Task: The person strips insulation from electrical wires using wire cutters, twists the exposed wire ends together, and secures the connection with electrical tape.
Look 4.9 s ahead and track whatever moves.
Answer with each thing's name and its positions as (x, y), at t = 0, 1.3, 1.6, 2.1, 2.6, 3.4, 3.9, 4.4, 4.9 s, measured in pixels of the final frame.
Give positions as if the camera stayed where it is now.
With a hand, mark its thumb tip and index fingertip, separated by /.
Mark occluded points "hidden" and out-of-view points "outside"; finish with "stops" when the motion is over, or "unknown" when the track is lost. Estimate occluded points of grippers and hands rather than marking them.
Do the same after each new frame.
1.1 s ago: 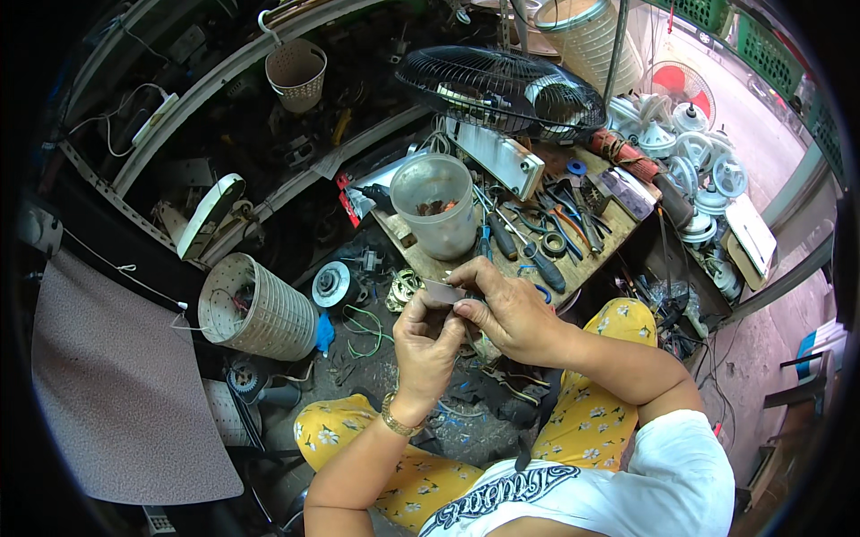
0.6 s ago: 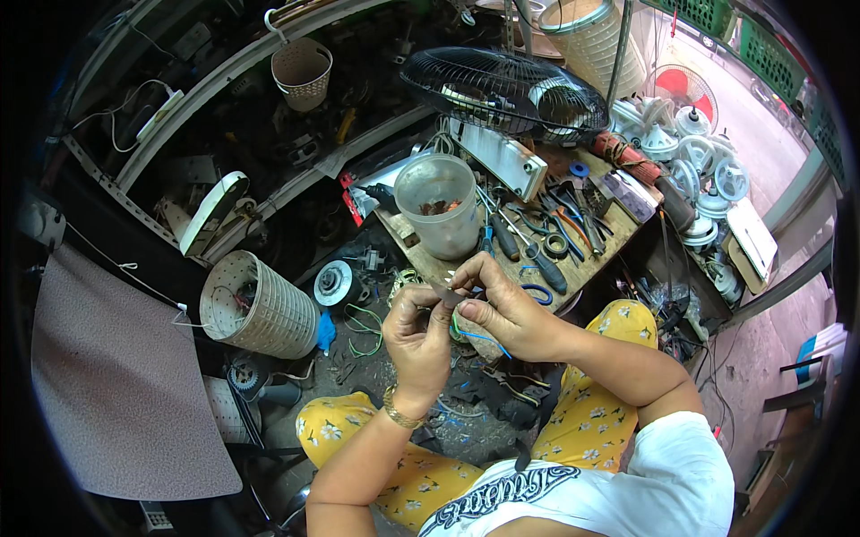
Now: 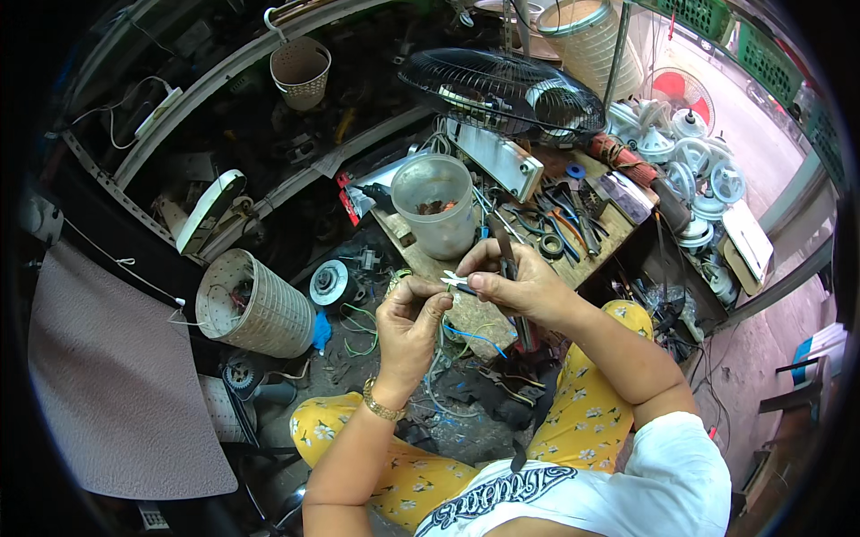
thin green electrical wire: (450, 295) (460, 294) (462, 294) (466, 295) (467, 304) (463, 296) (468, 293) (473, 296) (475, 305)
left hand: (450, 296)/(444, 293) (445, 295)/(440, 297) (454, 298)/(451, 300) (458, 300)/(452, 296) (457, 304)/(452, 298) (454, 300)/(453, 292) (462, 292)/(459, 289) (458, 295)/(465, 290) (468, 296)/(466, 293)
right hand: (470, 281)/(466, 276) (473, 288)/(468, 285) (472, 291)/(471, 293) (480, 293)/(480, 289) (474, 300)/(478, 302) (476, 298)/(473, 294) (480, 289)/(476, 288) (484, 295)/(483, 290) (478, 294)/(475, 294)

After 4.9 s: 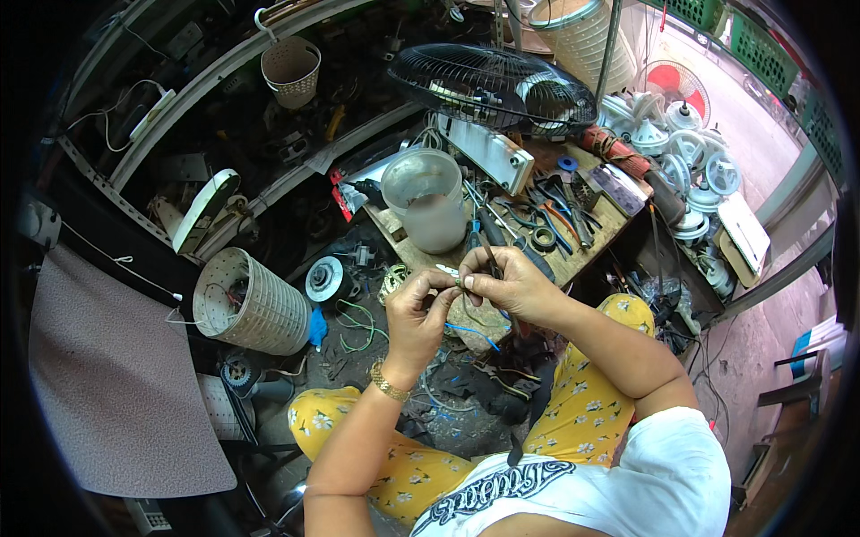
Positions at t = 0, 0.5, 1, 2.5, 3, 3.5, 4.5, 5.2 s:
thin green electrical wire: (464, 298) (459, 286) (459, 281) (449, 269) (452, 265) (430, 271) (396, 318) (391, 332)
red-handled utility knife: (496, 271) (504, 268) (497, 271) (501, 290) (499, 284) (486, 279) (451, 353) (462, 388)
left hand: (457, 289)/(454, 285) (453, 289)/(453, 281) (454, 282)/(450, 279) (424, 274)/(431, 275) (453, 269)/(447, 253) (392, 256)/(407, 257) (314, 253)/(327, 253) (308, 258)/(319, 260)
right hand: (467, 286)/(463, 287) (468, 280)/(470, 277) (462, 277)/(462, 281) (469, 252)/(464, 257) (466, 253)/(466, 256) (471, 242)/(466, 251) (411, 311)/(398, 315) (413, 353)/(407, 369)

